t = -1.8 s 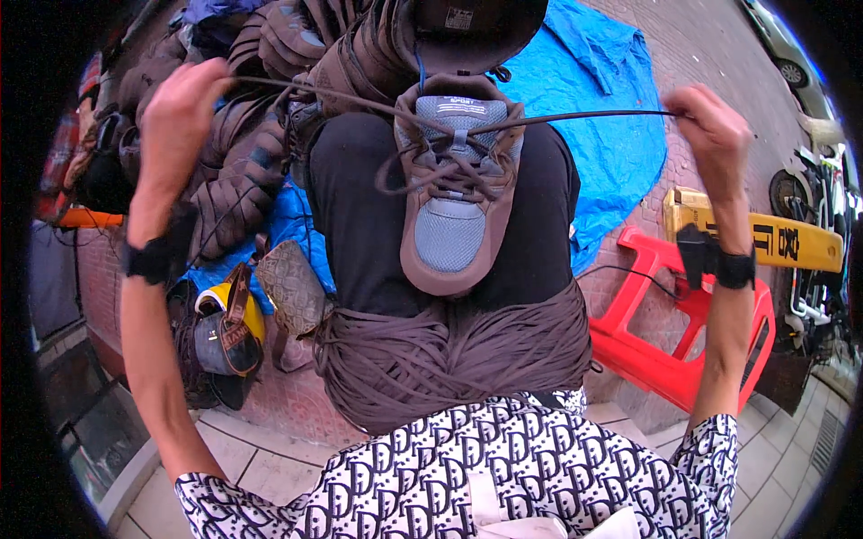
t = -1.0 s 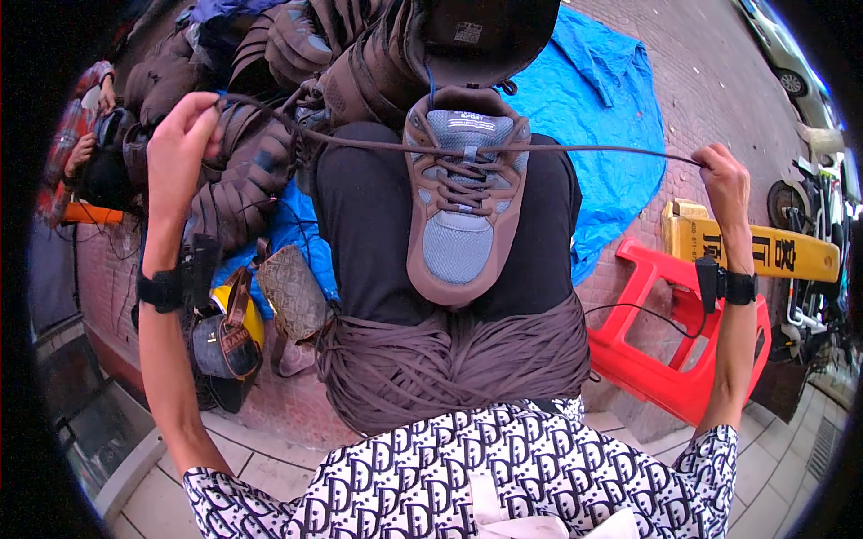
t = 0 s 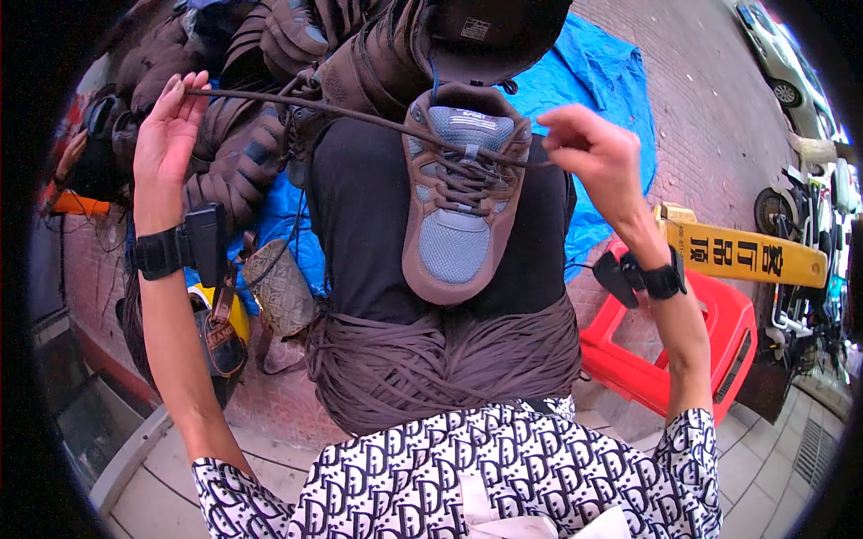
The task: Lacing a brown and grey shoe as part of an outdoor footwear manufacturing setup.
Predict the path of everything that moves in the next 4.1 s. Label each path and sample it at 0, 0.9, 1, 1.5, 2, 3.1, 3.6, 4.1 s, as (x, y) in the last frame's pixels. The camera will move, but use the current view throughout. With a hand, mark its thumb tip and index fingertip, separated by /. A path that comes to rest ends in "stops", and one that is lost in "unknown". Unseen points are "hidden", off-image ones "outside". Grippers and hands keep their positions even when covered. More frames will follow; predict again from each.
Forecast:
brown shoelace: (461, 159) (462, 160) (471, 157) (468, 159) (469, 164) (447, 174) (451, 172) (445, 168)
left hand: (177, 85)/(186, 73) (188, 106)/(191, 97) (190, 104)/(193, 95) (160, 121)/(166, 111) (232, 95)/(241, 83) (425, 150)/(431, 136) (426, 144)/(413, 138) (408, 123)/(400, 116)
right hand: (562, 152)/(543, 124) (548, 168)/(548, 160) (549, 161)/(553, 156) (665, 134)/(652, 116) (697, 167)/(695, 147) (459, 159)/(457, 155) (521, 164)/(521, 146) (513, 144)/(508, 138)

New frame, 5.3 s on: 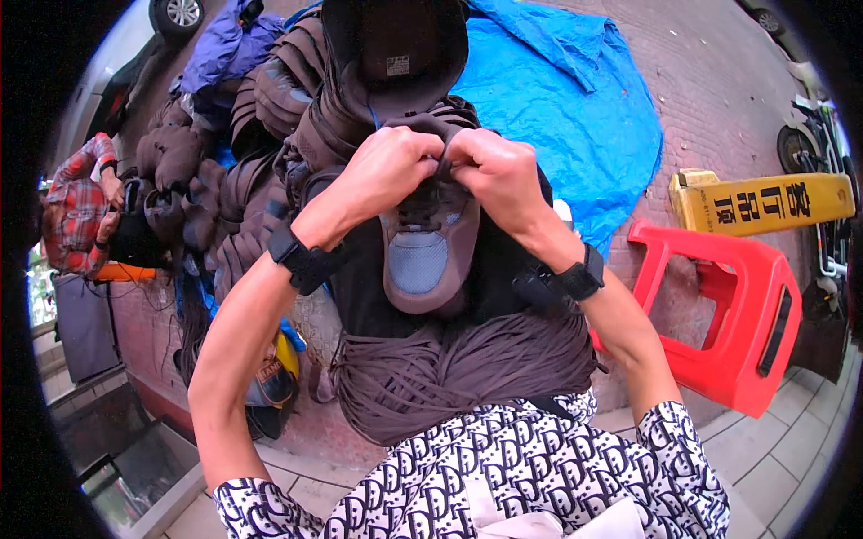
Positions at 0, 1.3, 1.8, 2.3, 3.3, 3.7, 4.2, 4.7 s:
brown and grey shoe upper: (426, 222) (363, 234) (412, 212) (415, 214) (418, 216) (416, 218) (413, 226) (439, 192)
brown shoelace: (423, 199) (369, 177) (398, 143) (393, 158) (404, 152) (391, 158) (401, 207) (479, 80)
left hand: (434, 161)/(437, 156) (380, 139)/(380, 95) (321, 100)/(358, 73) (393, 139)/(409, 151) (396, 151)/(402, 150) (370, 144)/(379, 152) (364, 105)/(401, 137) (400, 218)/(389, 169)
right hand: (465, 162)/(461, 154) (518, 172)/(489, 165) (453, 75)/(448, 82) (390, 141)/(363, 102) (398, 126)/(394, 118) (388, 144)/(382, 134) (384, 160)/(393, 147) (545, 30)/outside

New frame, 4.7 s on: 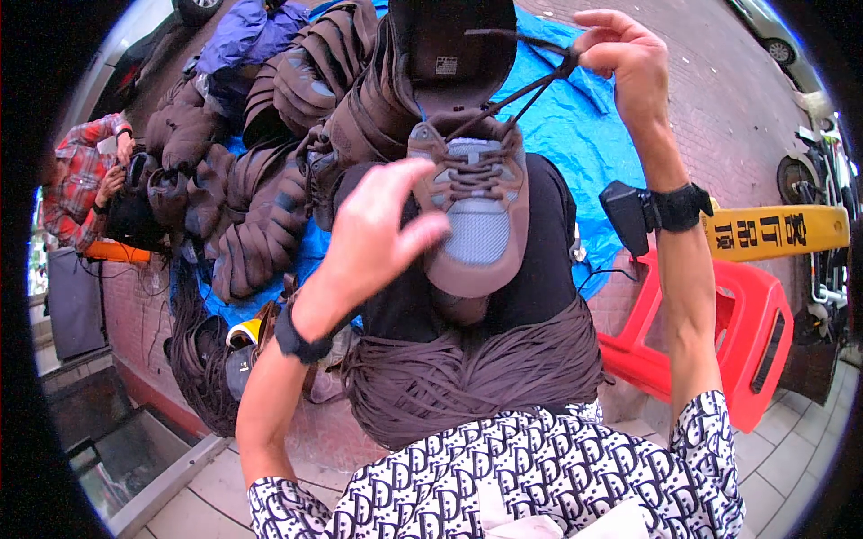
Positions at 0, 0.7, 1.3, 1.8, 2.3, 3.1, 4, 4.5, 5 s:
brown and grey shoe upper: (475, 199) (470, 79) (492, 130) (481, 144) (495, 143) (547, 253) (521, 71) (508, 95) (508, 95)
brown shoelace: (526, 94) (510, 108) (499, 117) (484, 119) (495, 115) (554, 160) hidden hidden hidden
stack of nested brown shoe uppers: (382, 105) (402, 116) (412, 40) (422, 46) (415, 48) (421, 96) (398, 124) stops
brown and grey shoe upper: hidden (456, 242) (456, 242) (456, 242) (456, 242) (456, 242) (467, 238) (459, 217) (483, 225)
left hand: (438, 222)/(433, 171) (444, 40)/(430, 26) (423, 71)/(414, 55) (408, 69)/(390, 58) (400, 78)/(388, 63) (446, 136)/(447, 99) (473, 162)/(438, 150) (462, 113)/(438, 121) (451, 159)/(424, 172)
right hand: (595, 56)/(578, 24) (506, 176)/(493, 152) (494, 174)/(489, 141) (470, 162)/(465, 151) (484, 122)/(461, 108) (626, 306)/(593, 279) (505, 90)/(493, 99) (489, 136)/(473, 121) (477, 147)/(467, 132)

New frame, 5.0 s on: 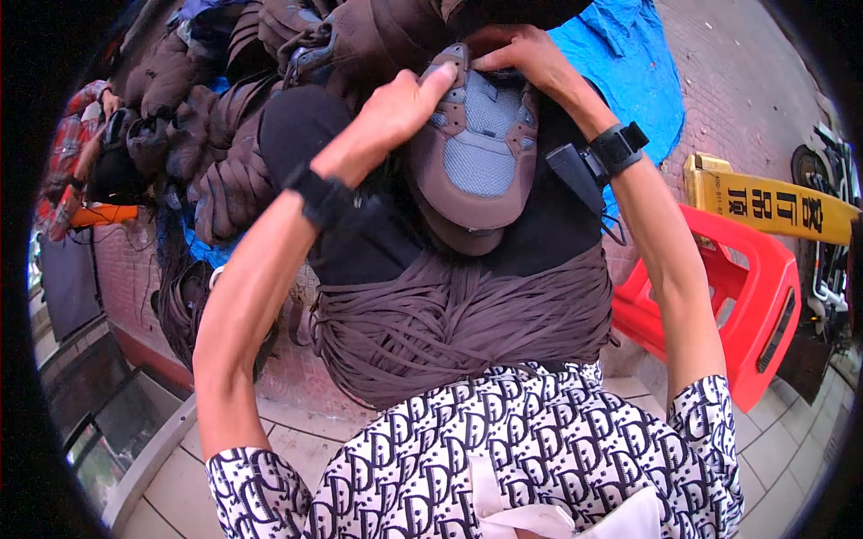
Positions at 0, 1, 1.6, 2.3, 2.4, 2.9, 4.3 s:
brown and grey shoe upper: (479, 141) (452, 130) (452, 130) (452, 130) (452, 130) (452, 130) (441, 134)
brown shoelace: hidden (643, 169) (591, 121) (512, 161) (515, 166) (462, 182) (459, 136)
left hand: (442, 69)/(412, 89) (565, 284)/(561, 283) (562, 107)/(542, 118) (403, 183)/(416, 182) (437, 185)/(452, 187) (468, 190)/(482, 188) (431, 148)/(437, 134)
right hand: (474, 60)/(462, 45) (728, 99)/(722, 86) (644, 128)/(623, 51) (613, 169)/(610, 147) (568, 179)/(565, 130) (471, 203)/(471, 190) (475, 139)/(480, 133)

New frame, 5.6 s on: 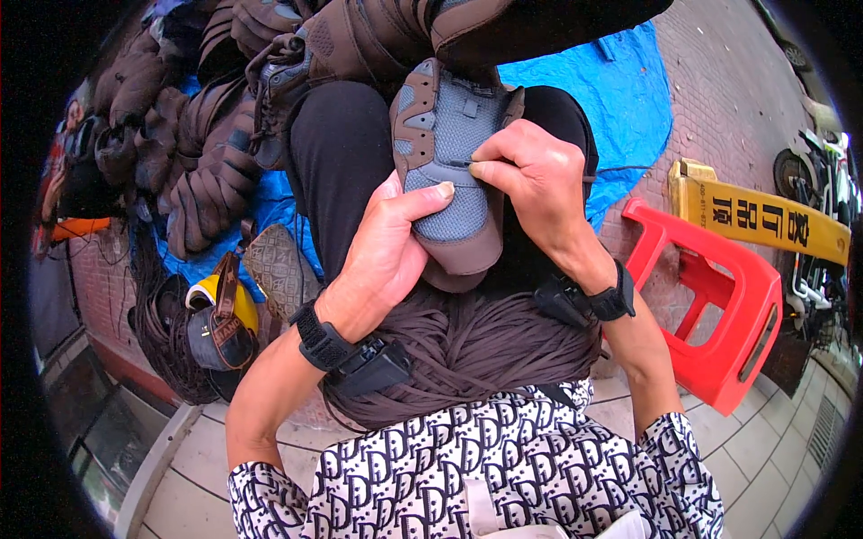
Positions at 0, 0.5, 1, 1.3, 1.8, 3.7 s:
brown and grey shoe upper: (449, 162) (447, 162) (447, 164) (449, 163) (447, 169) (666, 512)
brown shoelace: (469, 164) (459, 166) (448, 165) (443, 162) (419, 159) hidden
right hand: (479, 166)/(485, 159) (472, 167)/(476, 160) (469, 164)/(469, 159) (469, 166)/(463, 151) (445, 153)/(435, 149) unknown

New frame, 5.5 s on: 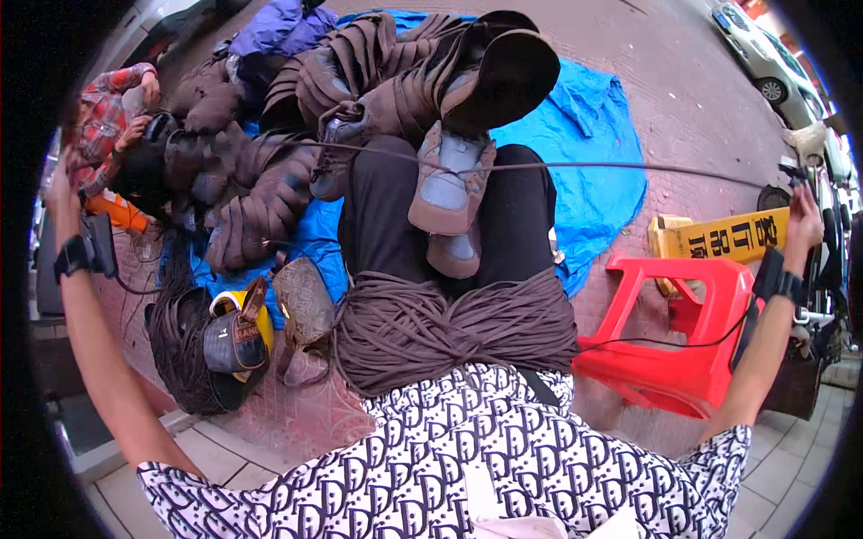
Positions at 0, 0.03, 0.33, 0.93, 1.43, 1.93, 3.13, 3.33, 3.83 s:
brown and grey shoe upper: (452, 178) (448, 187) (447, 194) (444, 213) (440, 218) (438, 215) (435, 225) stops
brown shoelace: (458, 170) (463, 181) (453, 184) (437, 196) stops
right hand: (802, 182)/(803, 173) (784, 189)/(785, 180) (616, 177)/(607, 166) (450, 200)/(438, 178) (448, 222)/(437, 182) (456, 198)/(447, 179) (433, 192)/(426, 191) stops

